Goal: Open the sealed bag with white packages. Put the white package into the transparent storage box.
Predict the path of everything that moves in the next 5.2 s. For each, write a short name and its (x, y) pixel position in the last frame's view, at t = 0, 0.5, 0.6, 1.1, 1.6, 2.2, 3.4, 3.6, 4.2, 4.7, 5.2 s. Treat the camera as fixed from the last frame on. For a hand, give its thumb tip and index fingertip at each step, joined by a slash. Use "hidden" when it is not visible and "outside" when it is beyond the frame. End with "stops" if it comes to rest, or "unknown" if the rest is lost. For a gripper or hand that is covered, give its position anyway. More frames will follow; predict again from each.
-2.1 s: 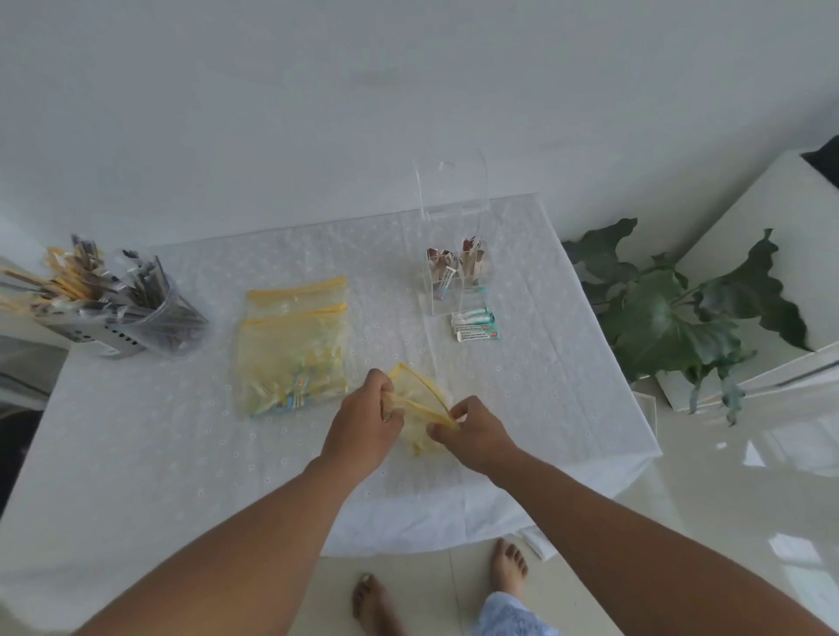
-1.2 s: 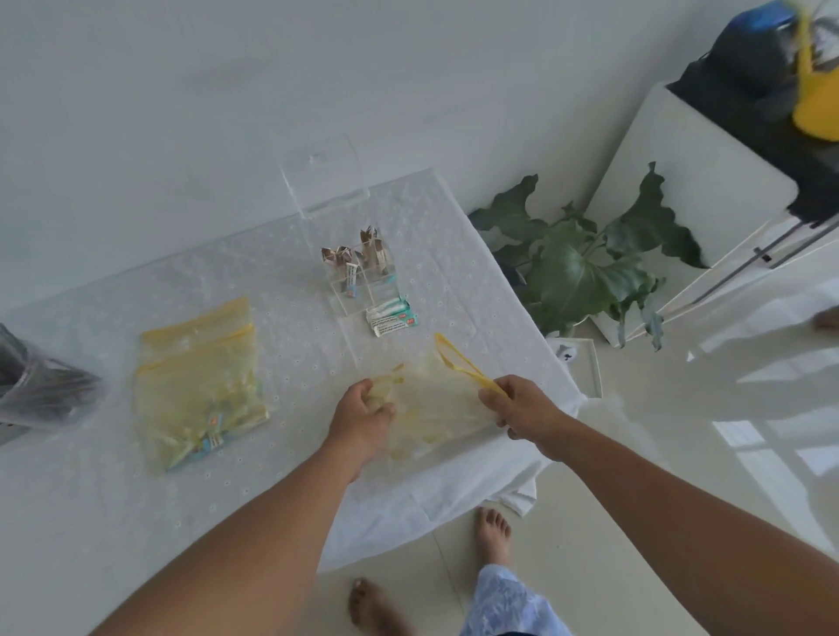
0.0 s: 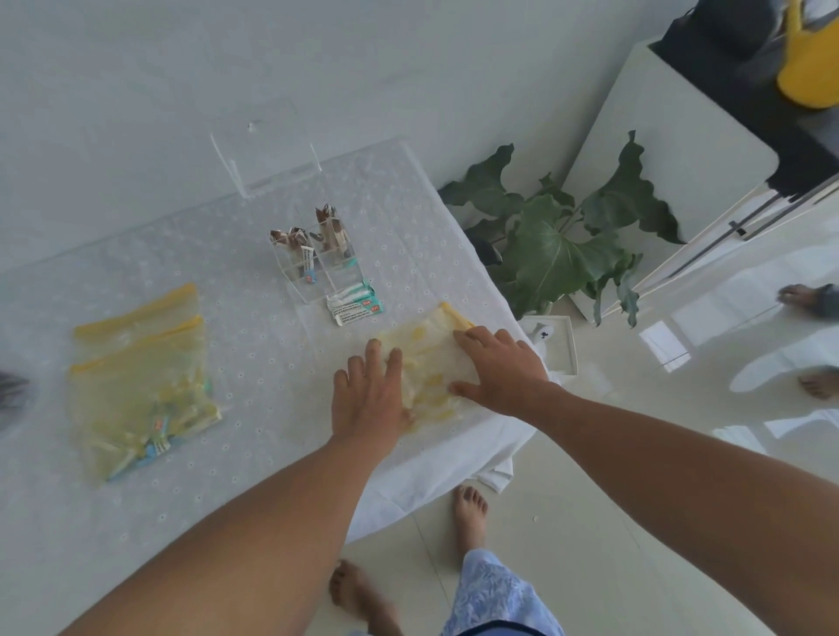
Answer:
empty yellow zip bag: (430, 367) (424, 370) (411, 372) stops
yellow zip bag of white packages: (144, 397) (144, 397) (144, 397) (144, 397) (145, 396) (149, 397) (257, 395) (258, 391) (254, 399) (243, 404) (244, 400)
left hand: (415, 407)/(395, 347) (413, 407)/(397, 346) (412, 406)/(398, 351) (216, 431)/(204, 407) (98, 453)/(69, 450) (116, 442)/(124, 464) (243, 396)/(206, 351) (232, 382)/(208, 360) (212, 479)/(205, 490) (217, 461)/(212, 468) (227, 454)/(222, 460)
right hand: (447, 383)/(457, 327) (453, 374)/(460, 344) (444, 364)/(453, 347) (289, 368)/(296, 356) (170, 386)/(194, 401) (206, 371)/(212, 371) (225, 360)/(235, 370) (218, 351)/(220, 358) (254, 350)/(255, 353) (263, 401)/(273, 397) (260, 393)/(262, 385)

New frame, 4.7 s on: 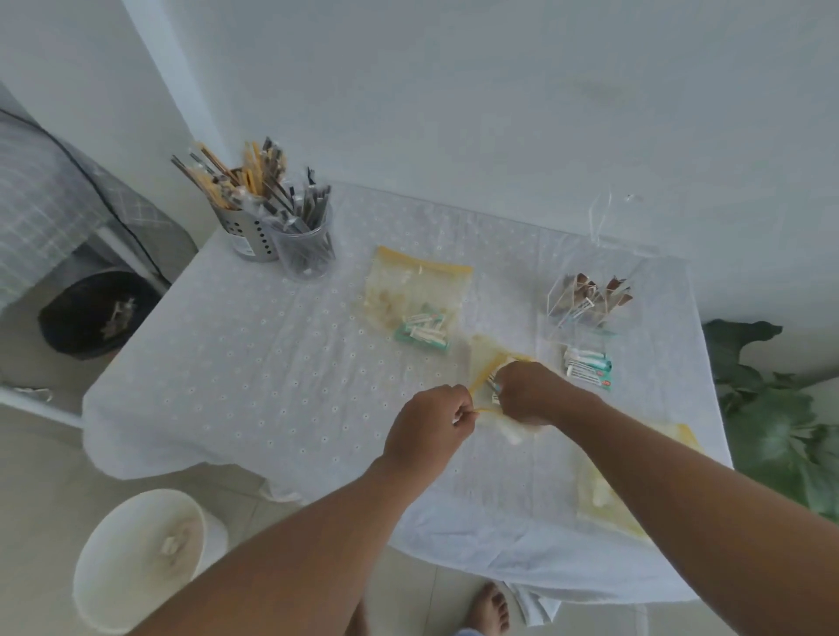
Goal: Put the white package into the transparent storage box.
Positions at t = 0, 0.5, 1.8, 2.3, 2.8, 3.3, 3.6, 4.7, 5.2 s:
yellow zip bag of white packages: (498, 384) (500, 381) (497, 410) (519, 409) (523, 399) (525, 400) (535, 405) (527, 400) (527, 408)
small white package: hidden hidden (517, 382) (658, 275) (596, 304) hidden hidden hidden hidden
left hand: (471, 413)/(465, 415) (475, 413)/(471, 415) (447, 411)/(443, 420) (465, 426)/(458, 430) (477, 418)/(469, 420) (494, 410)/(486, 412) (504, 430)/(497, 429) (482, 428)/(479, 429) (475, 430)/(470, 435)
right hand: (506, 393)/(506, 394) (495, 383)/(493, 377) (514, 403)/(513, 397) (632, 280)/(636, 292) (589, 305)/(599, 300) (523, 389)/(513, 395) (518, 419)/(508, 423) (510, 408)/(514, 420) (624, 340)/(615, 345)

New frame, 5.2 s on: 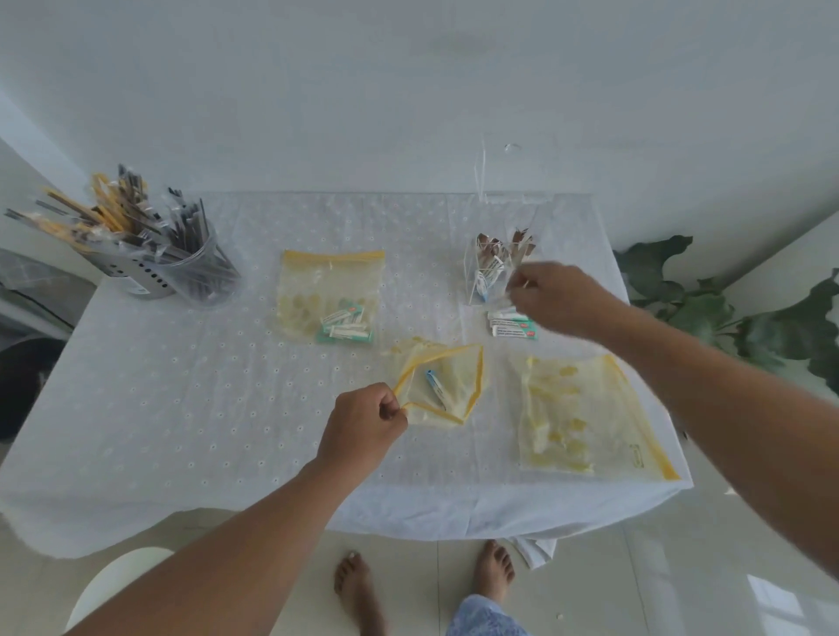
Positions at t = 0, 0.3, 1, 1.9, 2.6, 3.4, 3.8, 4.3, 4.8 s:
yellow zip bag of white packages: (439, 383) (442, 381) (439, 384) (444, 377) (453, 370) (458, 380) (450, 384) (441, 387) (456, 377)
small white package: (506, 291) (495, 257) (492, 262) hidden hidden hidden hidden hidden hidden
small white and blue package: hidden hidden hidden hidden hidden (453, 385) (440, 395) (517, 292) (489, 257)
left hand: (400, 416)/(393, 422) (406, 416)/(399, 423) (405, 421)/(399, 427) (416, 398)/(409, 404) (440, 414)/(436, 418) (432, 409)/(426, 413) (420, 413)/(416, 415) (395, 409)/(389, 411) (420, 405)/(413, 406)
right hand: (516, 293)/(510, 299) (518, 245)/(508, 249) (505, 253)/(497, 246) (448, 343)/(445, 348) (461, 395)/(459, 368) (458, 389)/(458, 376) (450, 395)/(443, 396) (506, 304)/(511, 301) (497, 248)/(497, 243)

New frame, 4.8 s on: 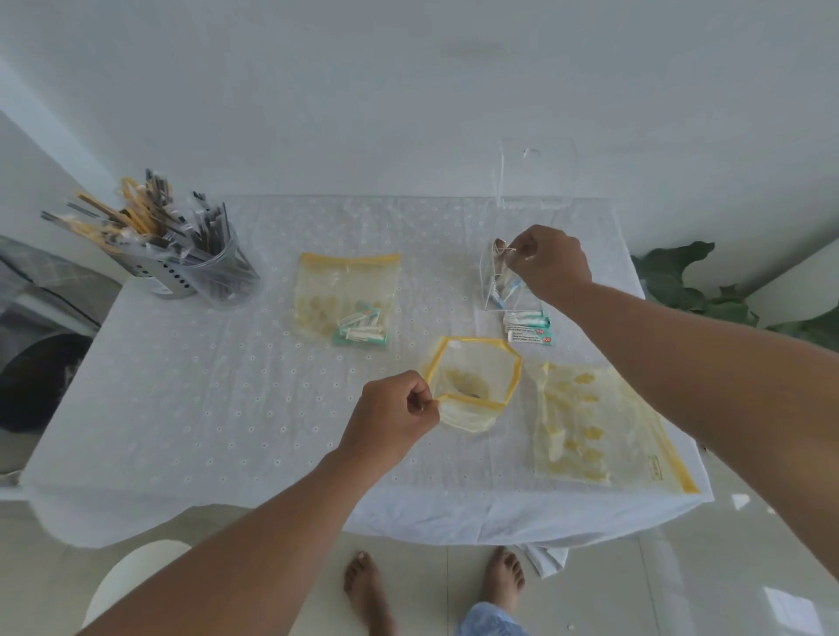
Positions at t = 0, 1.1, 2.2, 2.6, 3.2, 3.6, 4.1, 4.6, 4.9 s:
small white and blue package: hidden hidden (452, 412) (506, 319) (523, 269) (504, 277) hidden hidden hidden
left hand: (435, 409)/(428, 410) (458, 429)/(452, 429) (436, 434)/(432, 436) (454, 416)/(445, 421) (459, 419)/(445, 422) (450, 416)/(436, 419) (467, 433)/(454, 436) (465, 426)/(455, 429) (453, 438)/(445, 442)
right hand: (514, 253)/(514, 249) (485, 416)/(485, 382) (453, 412)/(454, 414) (515, 304)/(519, 304) (535, 242)/(538, 242) (525, 247)/(521, 241) (465, 393)/(459, 385) (479, 380)/(468, 365) (475, 386)/(468, 387)

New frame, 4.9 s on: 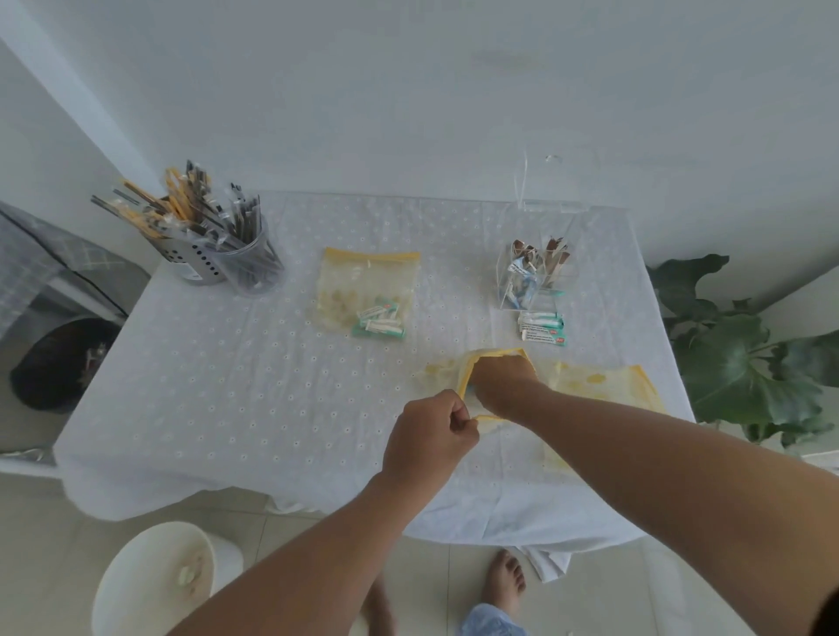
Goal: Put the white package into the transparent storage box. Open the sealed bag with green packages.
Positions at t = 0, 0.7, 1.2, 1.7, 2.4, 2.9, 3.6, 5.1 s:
yellow zip bag of white packages: (482, 382) (456, 393) (452, 385) (474, 351) (537, 402) (554, 414) (547, 422) (547, 422)
yellow zip bag of green packages: (367, 292) (367, 292) (367, 292) (367, 292) (367, 292) (367, 292) (367, 292) (349, 327)
small white and blue package: (475, 397) (552, 256) (517, 271) hidden hidden hidden hidden hidden
left hand: (470, 425)/(463, 427) (424, 426)/(413, 429) (421, 414)/(410, 418) (445, 377)/(435, 375) (539, 456)/(514, 386) (512, 454)/(533, 384) (478, 445)/(489, 370) (327, 351)/(316, 350)
right hand: (490, 380)/(483, 382) (560, 233)/(559, 230) (534, 262)/(530, 278) (489, 373)/(498, 349) (572, 441)/(568, 437) (614, 466)/(618, 421) (544, 368)/(541, 372) (399, 335)/(397, 333)

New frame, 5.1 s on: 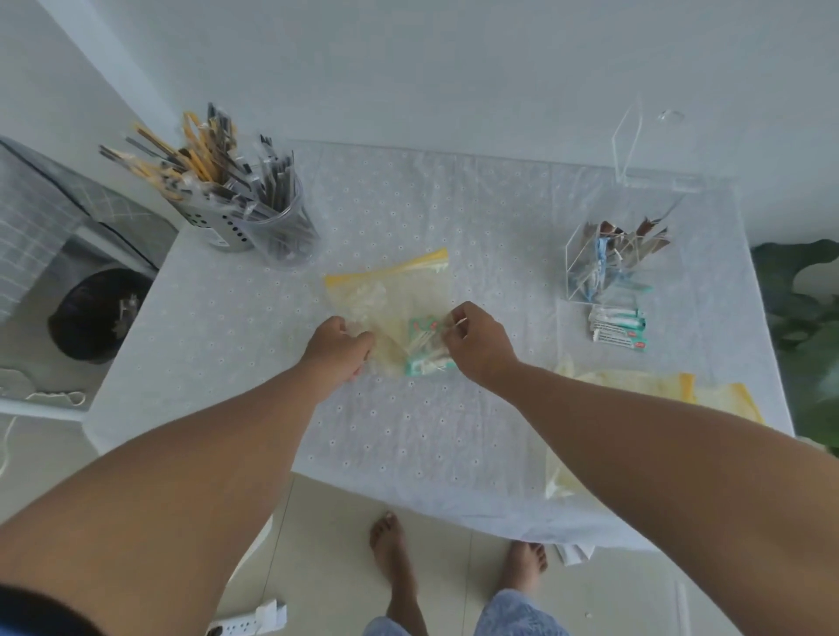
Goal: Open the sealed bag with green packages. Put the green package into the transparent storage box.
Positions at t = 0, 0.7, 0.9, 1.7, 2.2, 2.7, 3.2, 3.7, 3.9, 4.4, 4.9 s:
yellow zip bag of green packages: (393, 315) (462, 359) (490, 373) (535, 373) (511, 387) (520, 393) (532, 388) (508, 353) (492, 367) (477, 380) (470, 375)
left hand: (369, 343)/(357, 341) (478, 417)/(462, 400) (496, 438)/(479, 420) (538, 360)/(520, 325) (503, 370)/(501, 328) (514, 360)/(505, 349) (507, 352)/(510, 351) (435, 384)/(436, 380) (430, 406)/(429, 403) (431, 405)/(427, 404) (414, 399)/(412, 399)
right hand: (451, 329)/(449, 327) (451, 329)/(478, 341) (480, 352)/(504, 360) (541, 336)/(530, 370) (501, 353)/(500, 386) (518, 357)/(504, 385) (555, 354)/(543, 376) (562, 297)/(551, 307) (530, 326)/(531, 308) (472, 373)/(448, 352) (462, 374)/(452, 371)

